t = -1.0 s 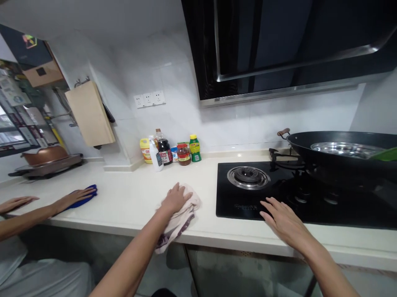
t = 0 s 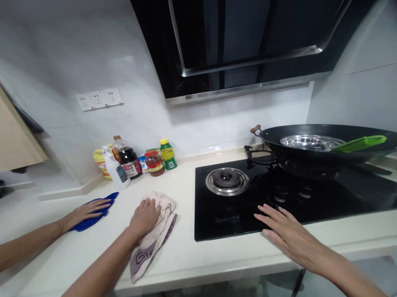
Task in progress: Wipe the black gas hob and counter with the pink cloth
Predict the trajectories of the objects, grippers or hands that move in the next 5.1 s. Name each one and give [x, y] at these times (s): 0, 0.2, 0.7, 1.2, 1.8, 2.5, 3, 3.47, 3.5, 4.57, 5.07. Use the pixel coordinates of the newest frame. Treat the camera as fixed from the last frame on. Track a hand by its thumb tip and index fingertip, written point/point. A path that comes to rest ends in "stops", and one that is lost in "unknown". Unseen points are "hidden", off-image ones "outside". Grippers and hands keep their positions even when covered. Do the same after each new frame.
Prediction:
pink cloth: [153, 230] [171, 211] [187, 184] [193, 201] [196, 197] [200, 193] [239, 221] [249, 201] [248, 200] [233, 168] [218, 164]
left hand: [163, 207]/[159, 202] [180, 192]/[174, 187] [196, 169]/[188, 168] [206, 187]/[207, 181] [210, 183]/[208, 177] [210, 179]/[207, 174] [265, 220]/[265, 205] [268, 188]/[264, 179] [267, 186]/[263, 178] [230, 162]/[227, 159] [218, 166]/[217, 162]
right hand: [263, 234]/[254, 217] [261, 236]/[254, 217] [260, 233]/[249, 213] [259, 232]/[251, 213] [260, 232]/[251, 213] [262, 227]/[253, 210] [271, 221]/[271, 198] [276, 220]/[273, 201] [275, 220]/[272, 201] [267, 221]/[266, 208] [269, 219]/[266, 207]

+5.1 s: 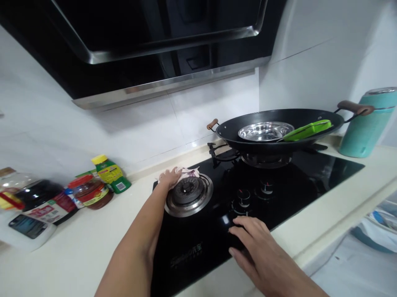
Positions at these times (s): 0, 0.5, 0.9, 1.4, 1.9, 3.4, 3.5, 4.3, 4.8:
pink cloth: [181, 174] [171, 182] [162, 195] [161, 209] [163, 196] [234, 236] [231, 258] outside [233, 288]
left hand: [181, 177]/[179, 172] [175, 186]/[172, 180] [169, 196]/[165, 190] [170, 206]/[164, 202] [169, 195]/[163, 188] [257, 249]/[242, 208] [248, 280]/[233, 225] outside/[166, 284] outside/[272, 286]
right hand: [234, 249]/[229, 233] [235, 249]/[229, 235] [234, 250]/[230, 236] [235, 252]/[230, 237] [235, 251]/[230, 238] [256, 231]/[248, 217] [253, 232]/[246, 219] [247, 241]/[241, 226] outside/[241, 284]

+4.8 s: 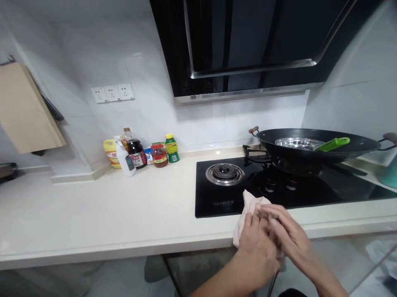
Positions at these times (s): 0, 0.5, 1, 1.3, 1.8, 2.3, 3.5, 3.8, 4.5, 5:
pink cloth: [253, 219] [253, 230] [222, 232] [273, 231] [329, 224] [228, 235] [224, 232] [229, 235] [227, 240] [141, 246]
left hand: [285, 253]/[280, 220] [198, 226]/[202, 216] [198, 224]/[199, 219] [203, 225]/[202, 221] [202, 223]/[202, 221] [204, 227]/[203, 222] [233, 289]/[222, 245] [231, 261]/[224, 234] [237, 256]/[229, 232] [133, 261]/[136, 236]
right hand: [270, 222]/[261, 212] [234, 257]/[231, 222] [212, 238]/[205, 230] [269, 236]/[258, 224] [330, 231]/[315, 213] [215, 236]/[212, 226] [214, 256]/[203, 233] [255, 219]/[246, 209] [259, 216]/[258, 204] [258, 215]/[257, 204]

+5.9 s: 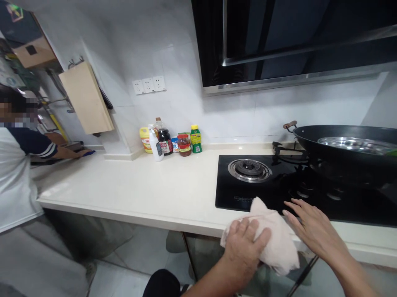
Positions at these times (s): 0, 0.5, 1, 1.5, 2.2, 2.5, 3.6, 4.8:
pink cloth: [264, 237] [175, 220] [191, 214] [241, 221] [234, 207] [225, 215] [190, 186] [152, 211]
left hand: [267, 252]/[267, 231] [171, 231]/[173, 212] [195, 213]/[193, 197] [265, 236]/[261, 209] [247, 198]/[243, 187] [237, 216]/[238, 201] [198, 174]/[191, 170] [156, 205]/[157, 199]

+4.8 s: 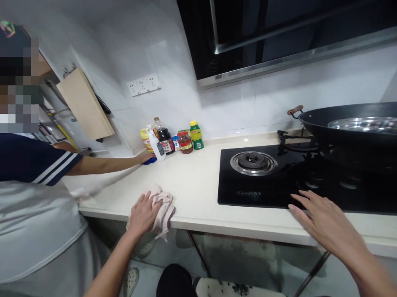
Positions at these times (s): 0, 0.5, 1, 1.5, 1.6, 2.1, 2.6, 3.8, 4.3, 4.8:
pink cloth: [156, 211] [195, 220] [249, 220] [214, 221] [210, 222] [270, 228] outside [276, 178] [269, 158] [234, 153]
left hand: [160, 205]/[160, 199] [208, 227]/[198, 211] [278, 255]/[268, 220] [193, 198]/[194, 193] [195, 196]/[195, 193] [200, 199]/[198, 196] stops
right hand: [292, 210]/[292, 196] [292, 209]/[292, 196] [268, 241]/[262, 211] [210, 225]/[208, 211] [202, 222]/[201, 211] [282, 240]/[275, 222] outside [274, 168]/[279, 162] [257, 152]/[259, 148] [227, 160]/[226, 156]

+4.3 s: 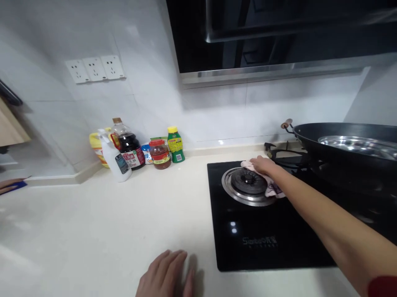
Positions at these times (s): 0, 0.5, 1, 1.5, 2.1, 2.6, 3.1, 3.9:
pink cloth: [264, 177] [226, 172] [240, 210] [278, 199] [280, 221] [258, 260] [283, 202] [309, 181]
right hand: [250, 169]/[251, 164] [217, 181]/[216, 175] [229, 209]/[241, 214] [267, 192]/[270, 193] [256, 216]/[259, 206] [241, 256]/[231, 234] [266, 197]/[265, 188] [298, 178]/[302, 177]

